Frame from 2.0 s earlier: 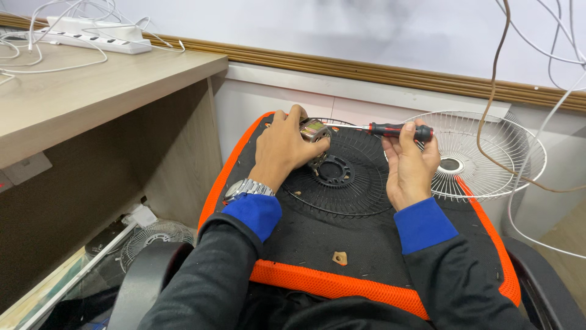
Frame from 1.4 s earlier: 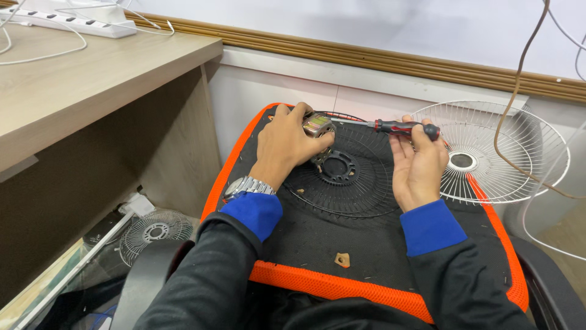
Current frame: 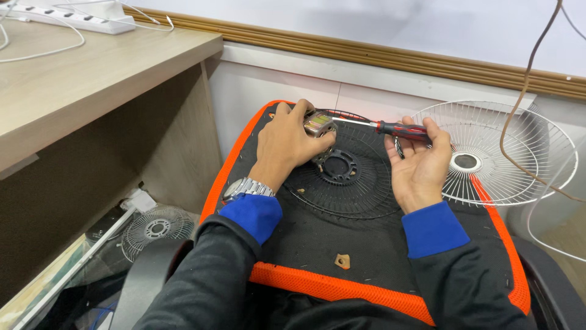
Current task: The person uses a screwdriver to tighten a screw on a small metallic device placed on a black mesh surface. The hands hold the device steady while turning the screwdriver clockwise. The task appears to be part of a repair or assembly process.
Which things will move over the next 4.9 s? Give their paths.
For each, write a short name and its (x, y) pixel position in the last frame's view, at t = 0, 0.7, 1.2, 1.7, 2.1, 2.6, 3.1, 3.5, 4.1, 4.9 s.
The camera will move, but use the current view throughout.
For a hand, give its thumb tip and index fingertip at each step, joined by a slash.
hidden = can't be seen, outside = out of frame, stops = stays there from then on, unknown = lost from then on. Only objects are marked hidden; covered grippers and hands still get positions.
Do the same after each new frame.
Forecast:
right hand: (430, 126)/(422, 121) (428, 120)/(432, 110) (424, 122)/(433, 108) (424, 128)/(430, 115) (426, 125)/(429, 114) (428, 128)/(428, 116) (426, 127)/(426, 120) (426, 126)/(429, 114) stops

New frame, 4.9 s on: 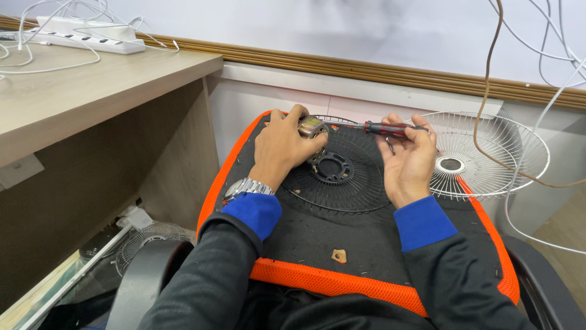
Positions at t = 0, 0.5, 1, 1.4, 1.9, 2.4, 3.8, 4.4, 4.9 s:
red and black screwdriver: (379, 128) (380, 129) (379, 131) (379, 131) (378, 132) (378, 106) (378, 125) stops
right hand: (410, 128)/(415, 118) (411, 128)/(414, 122) (410, 129)/(414, 122) (414, 129)/(409, 121) (415, 130)/(409, 123) (399, 99)/(411, 87) (404, 125)/(413, 112) (409, 130)/(402, 122) (408, 124)/(412, 117)

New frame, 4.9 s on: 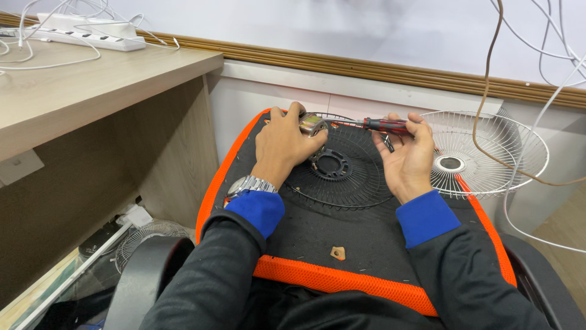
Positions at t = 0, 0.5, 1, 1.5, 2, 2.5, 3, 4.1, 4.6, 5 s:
red and black screwdriver: (377, 124) (378, 123) (375, 122) (369, 119) (370, 112) stops
left hand: (324, 134)/(301, 114) (324, 134)/(301, 115) (322, 133)/(300, 114) (319, 128)/(295, 111) (320, 127)/(296, 110) (320, 127)/(296, 110) (320, 127)/(295, 109) (320, 126)/(287, 113) stops
right hand: (407, 122)/(411, 114) (408, 121)/(406, 119) (405, 116)/(404, 112) (396, 115)/(394, 113) (402, 103)/(398, 102) (396, 106)/(397, 105) (400, 103)/(400, 102) (397, 102)/(408, 89) stops

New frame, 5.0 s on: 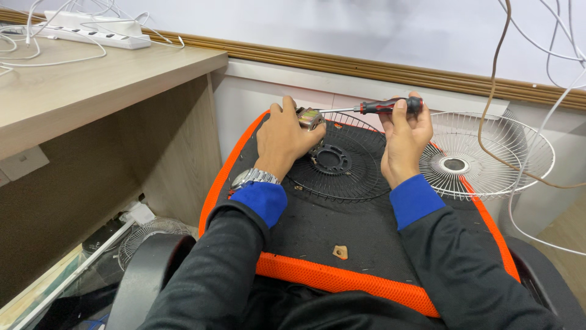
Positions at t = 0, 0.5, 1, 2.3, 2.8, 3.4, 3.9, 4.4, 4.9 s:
right hand: (402, 100)/(409, 89) (400, 105)/(406, 98) (403, 107)/(408, 95) (402, 100)/(401, 98) stops

